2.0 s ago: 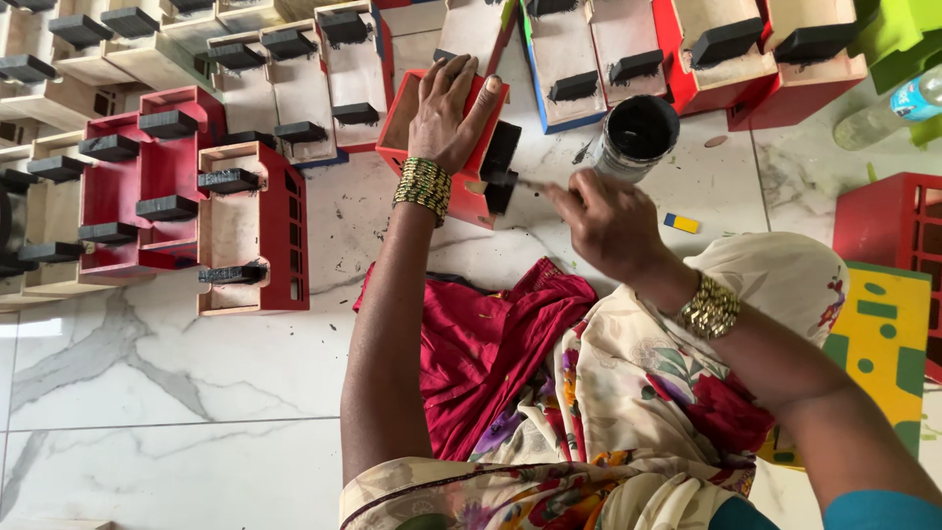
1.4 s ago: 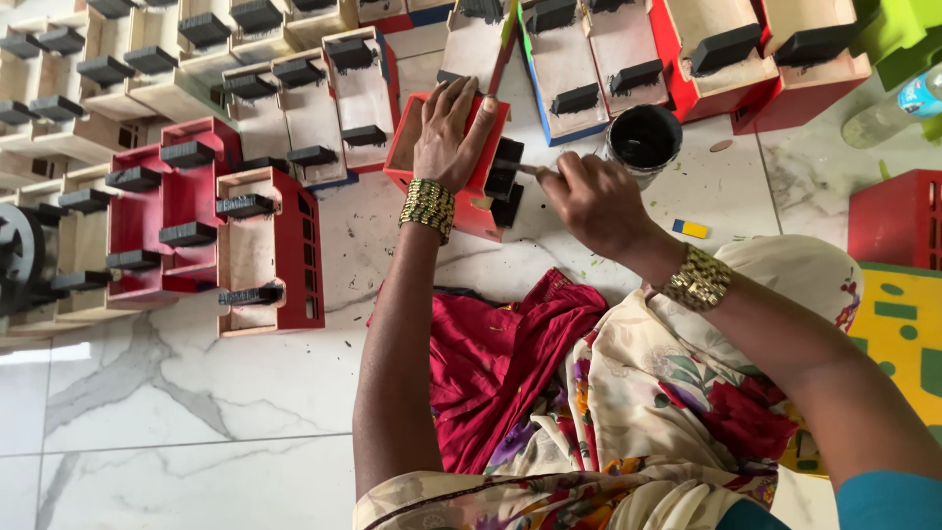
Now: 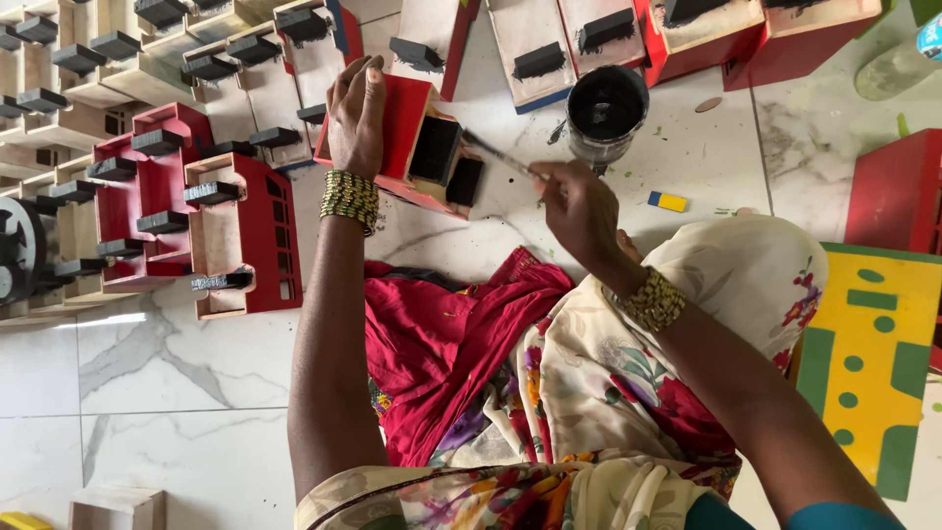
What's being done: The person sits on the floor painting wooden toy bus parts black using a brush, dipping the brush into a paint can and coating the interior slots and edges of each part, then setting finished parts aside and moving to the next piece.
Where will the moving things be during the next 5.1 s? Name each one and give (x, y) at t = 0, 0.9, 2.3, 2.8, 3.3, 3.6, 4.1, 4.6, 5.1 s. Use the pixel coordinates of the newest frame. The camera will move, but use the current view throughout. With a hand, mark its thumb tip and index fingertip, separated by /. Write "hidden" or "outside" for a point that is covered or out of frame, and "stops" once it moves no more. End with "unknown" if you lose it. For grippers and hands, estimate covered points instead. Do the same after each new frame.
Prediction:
red wooden toy bus: (405, 144) (403, 168) (336, 201) (388, 187) (400, 183) (414, 174) (414, 170) (414, 166) (415, 162)
paintbrush: (512, 162) (552, 145) (534, 149) (529, 153) (543, 154) (510, 150) (472, 145) (479, 148) (485, 138)
left hand: (371, 72)/(377, 60) (441, 148)/(363, 77) (277, 258)/(294, 243) (384, 267)/(395, 252) (402, 252)/(432, 258) (333, 187)/(362, 186) (362, 161)/(382, 167) (327, 139)/(340, 131) (346, 118)/(340, 109)
right hand: (548, 181)/(536, 170) (579, 165)/(576, 154) (552, 181)/(548, 167) (542, 181)/(541, 168) (555, 170)/(559, 162) (524, 169)/(525, 164) (489, 168)/(484, 161) (497, 172)/(491, 166) (498, 164)/(493, 158)

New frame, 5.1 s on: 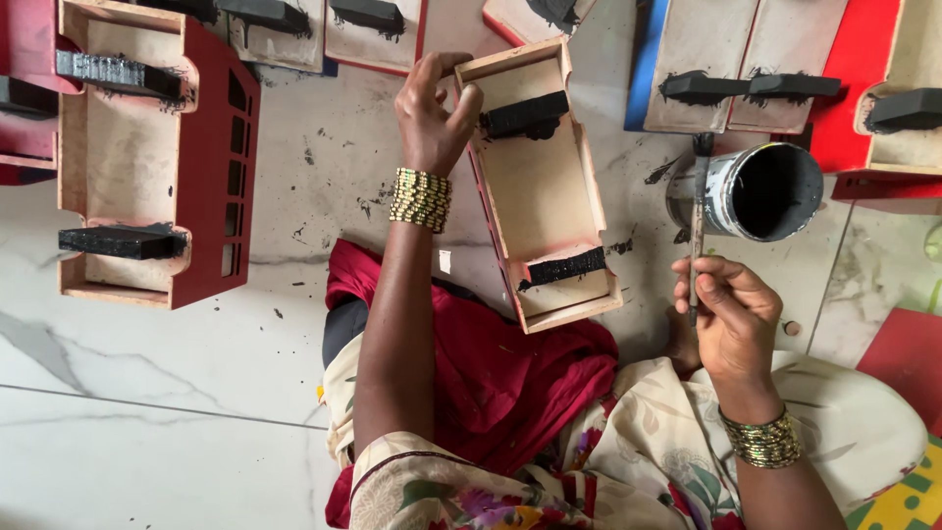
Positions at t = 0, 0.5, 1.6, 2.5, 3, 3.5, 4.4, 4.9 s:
red wooden toy bus: (540, 187) (526, 182) (506, 103) (597, 232) (599, 255) (582, 201) (595, 207) (570, 222)
paintbrush: (698, 228) (721, 230) (762, 248) outside outside outside outside (938, 296)
left hand: (472, 84)/(463, 60) (453, 64)/(437, 57) (541, 62)/(471, 53) (589, 128)/(603, 1) (677, 140)/(642, 59) (638, 97)/outside (659, 91)/outside (658, 123)/(640, 21)
right hand: (707, 277)/(700, 264) (727, 281)/(721, 265) (775, 299)/(765, 276) outside outside outside outside outside

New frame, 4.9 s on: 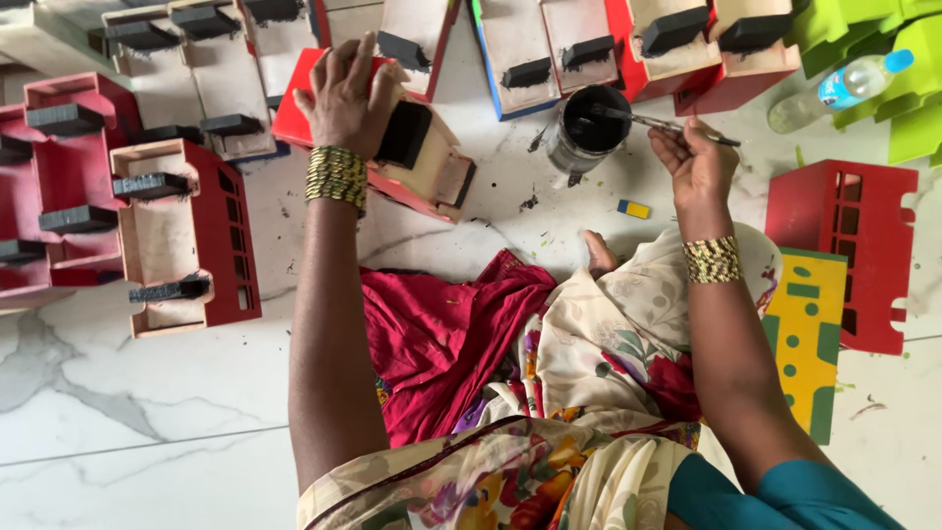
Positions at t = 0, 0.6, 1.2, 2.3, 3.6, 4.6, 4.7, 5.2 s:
red wooden toy bus: (386, 143) (368, 146) (361, 146) (358, 150) (366, 147) (377, 143) stops
paintbrush: (665, 127) (516, 167) (470, 178) (452, 161) (466, 155) (477, 163) (472, 167) (458, 200)
left hand: (392, 73)/(371, 35) (388, 75)/(361, 39) (384, 76)/(361, 45) (390, 78)/(363, 47) (413, 86)/(384, 49) (428, 89)/(404, 47) (430, 91)/(404, 48) (435, 95)/(406, 53)
right hand: (692, 118)/(688, 118) (521, 158)/(531, 158) (468, 174)/(479, 173) (451, 153)/(463, 157) (463, 141)/(476, 143) (473, 155)/(486, 157) (469, 160)/(482, 163) (450, 196)/(458, 194)

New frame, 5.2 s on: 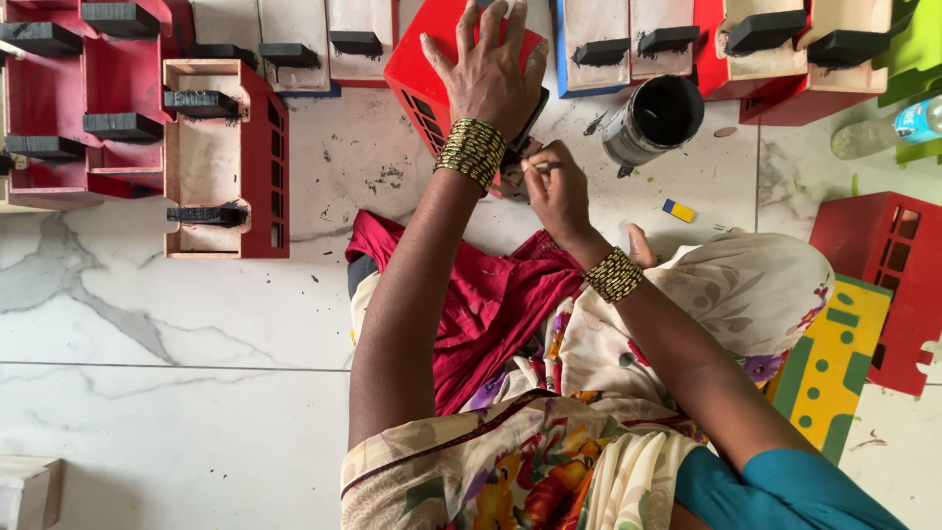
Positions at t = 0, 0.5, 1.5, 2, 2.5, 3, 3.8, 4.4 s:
red wooden toy bus: (467, 97) (469, 97) (472, 95) (473, 91) (474, 92) (478, 93) (500, 94) (488, 94)
paintbrush: (533, 168) (535, 168) (550, 158) (553, 142) (553, 138) (566, 122) (581, 156) (567, 164)
left hand: (537, 52)/(517, 1) (540, 53)/(520, 2) (540, 53)/(521, 0) (544, 52)/outside (551, 55)/(528, 5) (553, 56)/(530, 5) (564, 54)/(547, 3) (550, 53)/(534, 1)
right hand: (525, 163)/(534, 161) (529, 165)/(538, 169) (548, 153)/(558, 156) (553, 133)/(563, 137) (552, 125)/(566, 129) (563, 113)/(575, 117) (578, 155)/(585, 157) (557, 163)/(566, 163)

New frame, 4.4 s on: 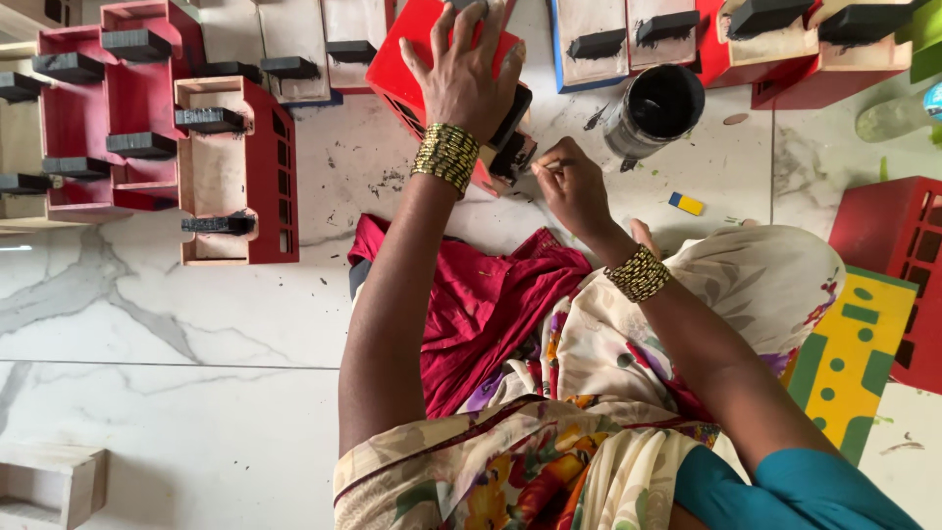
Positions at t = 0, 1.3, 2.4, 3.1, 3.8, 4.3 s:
red wooden toy bus: (456, 100) (492, 95) (490, 105) (487, 104) stops
paintbrush: (542, 165) (745, 82) (771, 96) (561, 157) (566, 161) (574, 157)
left hand: (515, 56)/(495, 5) (536, 51)/(517, 1) (545, 44)/outside (561, 49)/(540, 8) (549, 47)/(529, 20) (555, 44)/(534, 14)
right hand: (532, 164)/(541, 165) (741, 73)/(751, 72) (791, 86)/(800, 81) (555, 154)/(563, 152) (560, 160)/(568, 158) (570, 151)/(578, 149)

